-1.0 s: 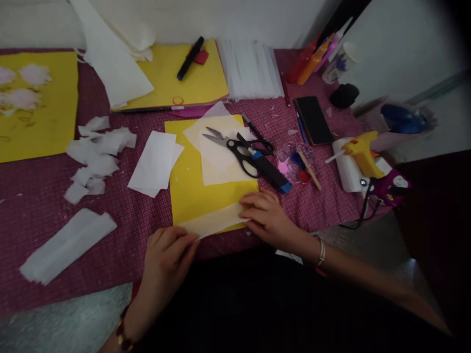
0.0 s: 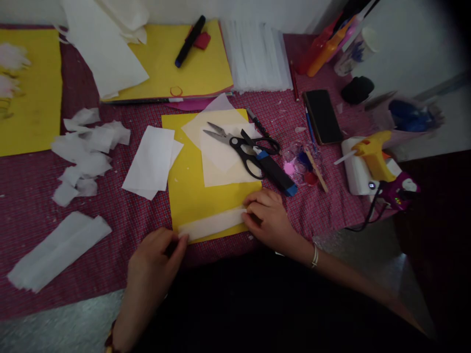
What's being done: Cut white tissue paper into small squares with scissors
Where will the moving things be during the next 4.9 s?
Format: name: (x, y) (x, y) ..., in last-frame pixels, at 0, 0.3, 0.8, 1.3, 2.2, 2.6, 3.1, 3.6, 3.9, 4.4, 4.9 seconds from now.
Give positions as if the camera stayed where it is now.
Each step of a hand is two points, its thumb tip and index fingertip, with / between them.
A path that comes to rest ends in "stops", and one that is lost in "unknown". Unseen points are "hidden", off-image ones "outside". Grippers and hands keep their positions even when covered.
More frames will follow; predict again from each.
white tissue paper strip: (212, 225) (212, 224) (212, 224) (211, 225) (208, 223) (207, 225) (218, 226) (163, 175) (122, 138) (100, 131) (93, 141)
black and blue utility knife: (275, 171) (275, 171) (275, 171) (275, 171) (275, 171) (275, 171) (275, 171) (268, 165) (259, 157) (273, 111) (295, 124)
left hand: (186, 237)/(180, 248) (184, 233)/(179, 245) (185, 229)/(175, 234) (179, 232)/(175, 228) (178, 233)/(177, 209) (179, 232)/(178, 212) (215, 233)/(214, 230) unknown
right hand: (244, 213)/(248, 218) (244, 212)/(248, 218) (244, 211)/(241, 203) (241, 209)/(242, 210) (239, 212)/(237, 209) (235, 214)/(238, 219) (230, 220)/(231, 221) (272, 177)/(272, 161) (263, 167)/(259, 151) (283, 120)/(276, 112) (253, 160)/(244, 141)

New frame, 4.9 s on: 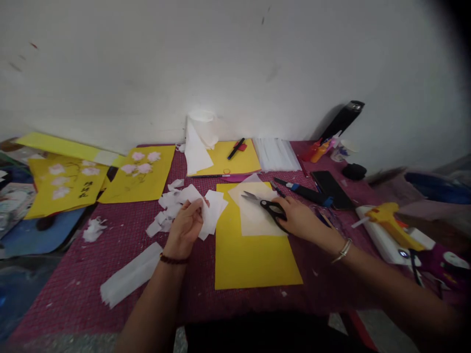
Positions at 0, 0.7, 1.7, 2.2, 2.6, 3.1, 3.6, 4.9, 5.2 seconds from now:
white tissue paper strip: (194, 197) (193, 208) (205, 208) (205, 208) (213, 210) (224, 217) (224, 217) (212, 211) (221, 218)
black-handled scissors: (267, 205) (257, 236) (245, 234) stops
left hand: (204, 200)/(197, 199) (187, 199)/(186, 195) (202, 203)/(195, 199) (202, 202)/(195, 197) (213, 205)/(205, 195) (228, 217)/(222, 204) (208, 205)/(215, 201) (211, 203)/(209, 206) (218, 207)/(217, 208)
right hand: (279, 217)/(271, 202) (282, 248)/(253, 236) (269, 244)/(243, 244) (271, 247)/(246, 247) (271, 242)/(247, 245) (273, 238)/(252, 246) (267, 240)/(252, 250) (270, 244)/(247, 246) (270, 243)/(246, 244)

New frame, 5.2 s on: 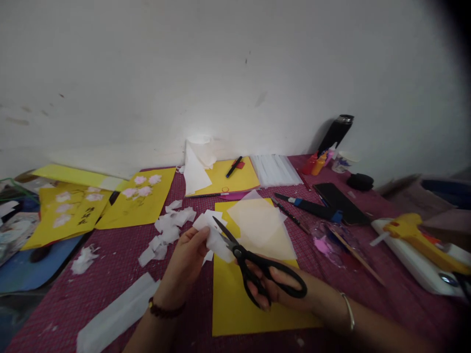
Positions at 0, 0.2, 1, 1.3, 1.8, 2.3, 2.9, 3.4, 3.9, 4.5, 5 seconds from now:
white tissue paper strip: (216, 240) (221, 245) (223, 240) (222, 243) (214, 229) (207, 243) (217, 244) (223, 254) (227, 251) (230, 253) (243, 241)
black-handled scissors: (246, 256) (247, 253) (247, 249) (248, 251) (253, 242) (252, 239) (243, 267) stops
left hand: (212, 228)/(212, 229) (221, 232)/(222, 236) (223, 233)/(223, 233) (223, 235)/(221, 225) (220, 235)/(217, 226) (217, 231)/(205, 232) (220, 246)/(217, 250) (221, 233)/(222, 243) (228, 238)/(225, 248) (242, 263)/(242, 259) (228, 249)/(232, 242)
right hand: (272, 269)/(245, 272) (272, 267)/(247, 269) (271, 260)/(245, 268) (271, 257)/(243, 266) (276, 254)/(251, 260) (264, 260)/(252, 237) (230, 251)/(219, 246) (227, 240)/(225, 245) (232, 239)/(233, 242) (239, 229)/(244, 232) (253, 235)/(260, 239)

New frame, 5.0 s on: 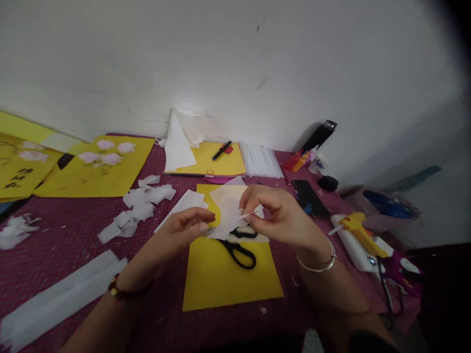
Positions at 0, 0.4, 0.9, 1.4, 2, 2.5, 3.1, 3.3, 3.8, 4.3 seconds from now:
white tissue paper strip: (232, 222) (214, 240) (216, 236) (213, 236) (225, 234) (221, 221) (235, 225) (208, 208) (155, 202) (137, 206)
black-handled scissors: (233, 246) (233, 246) (233, 246) (233, 246) (233, 246) (233, 246) (233, 246) (233, 246) (224, 235) (206, 212)
short white tissue paper strip: hidden hidden hidden hidden (214, 243) (213, 234) (201, 272) stops
left hand: (210, 229)/(214, 223) (215, 228)/(213, 235) (213, 225)/(210, 233) (211, 221)/(210, 229) (214, 231)/(220, 233) (222, 227)/(221, 230) (217, 216)/(217, 208) (213, 216)/(208, 218) (162, 216)/(156, 215) (138, 200)/(137, 204)
right hand: (242, 216)/(250, 221) (227, 231)/(231, 236) (224, 230)/(227, 233) (224, 225)/(228, 227) (230, 217)/(234, 219) (229, 216)/(234, 219) (238, 215)/(245, 217) (238, 223)/(234, 218) (241, 252)/(229, 233) (214, 234)/(199, 211)

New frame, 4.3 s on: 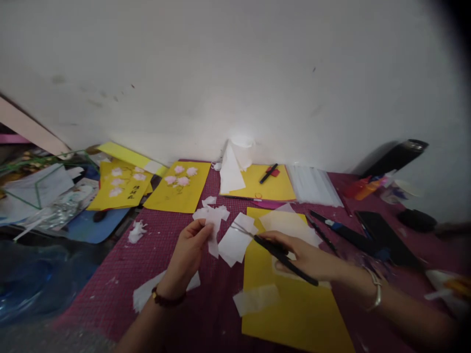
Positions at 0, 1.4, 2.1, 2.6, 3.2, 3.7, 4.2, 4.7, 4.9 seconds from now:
white tissue paper strip: (213, 229) (198, 210) (202, 210) (205, 209) (205, 216) (202, 212) (201, 209) (206, 211) (199, 208)
black-handled scissors: (268, 245) (238, 218) (232, 224) (232, 222) (235, 218) (238, 211) (235, 222) (232, 222) (233, 215)
left hand: (215, 226)/(211, 227) (200, 202)/(198, 209) (202, 196)/(207, 215) (204, 195)/(210, 213) (207, 214)/(203, 217) (204, 208)/(202, 209) (203, 210)/(200, 211) (210, 211)/(208, 217) (204, 205)/(201, 211)
right hand: (274, 266)/(258, 239) (242, 227)/(234, 222) (237, 232)/(230, 233) (235, 231)/(230, 229) (238, 226)/(236, 227) (247, 212)/(240, 223) (244, 227)/(240, 235) (239, 230)/(234, 234) (241, 221)/(238, 233)

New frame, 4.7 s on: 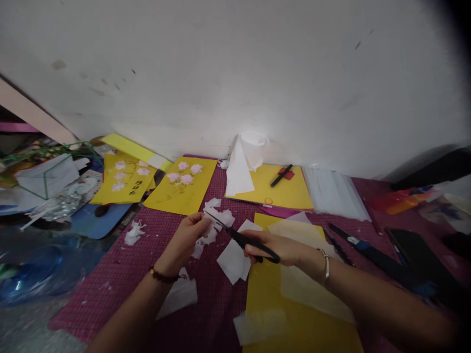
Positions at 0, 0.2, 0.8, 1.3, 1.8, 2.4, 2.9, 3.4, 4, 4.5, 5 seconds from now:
white tissue paper strip: (208, 219) (200, 214) (204, 220) (204, 206) (213, 201) (213, 222) (214, 218) (201, 215) (210, 215) (208, 211) (212, 210)
black-handled scissors: (237, 236) (239, 227) (235, 236) (237, 234) (249, 236) (244, 244) (240, 235) (241, 230) (236, 231) (237, 225) (238, 237)
left hand: (213, 219)/(210, 225) (206, 212)/(202, 218) (210, 219)/(205, 223) (205, 207)/(202, 208) (213, 202)/(212, 204) (217, 226)/(215, 229) (219, 218)/(216, 223) (206, 217)/(202, 218) (216, 218)/(214, 218) (214, 212)/(211, 213) (216, 221)/(218, 203)
right hand: (245, 250)/(239, 249) (248, 237)/(243, 248) (243, 245)/(238, 249) (250, 242)/(240, 247) (264, 248)/(256, 254) (244, 261)/(234, 246) (243, 251)/(237, 245) (247, 241)/(244, 247) (241, 241)/(238, 245) (244, 234)/(240, 243) (257, 240)/(237, 254)

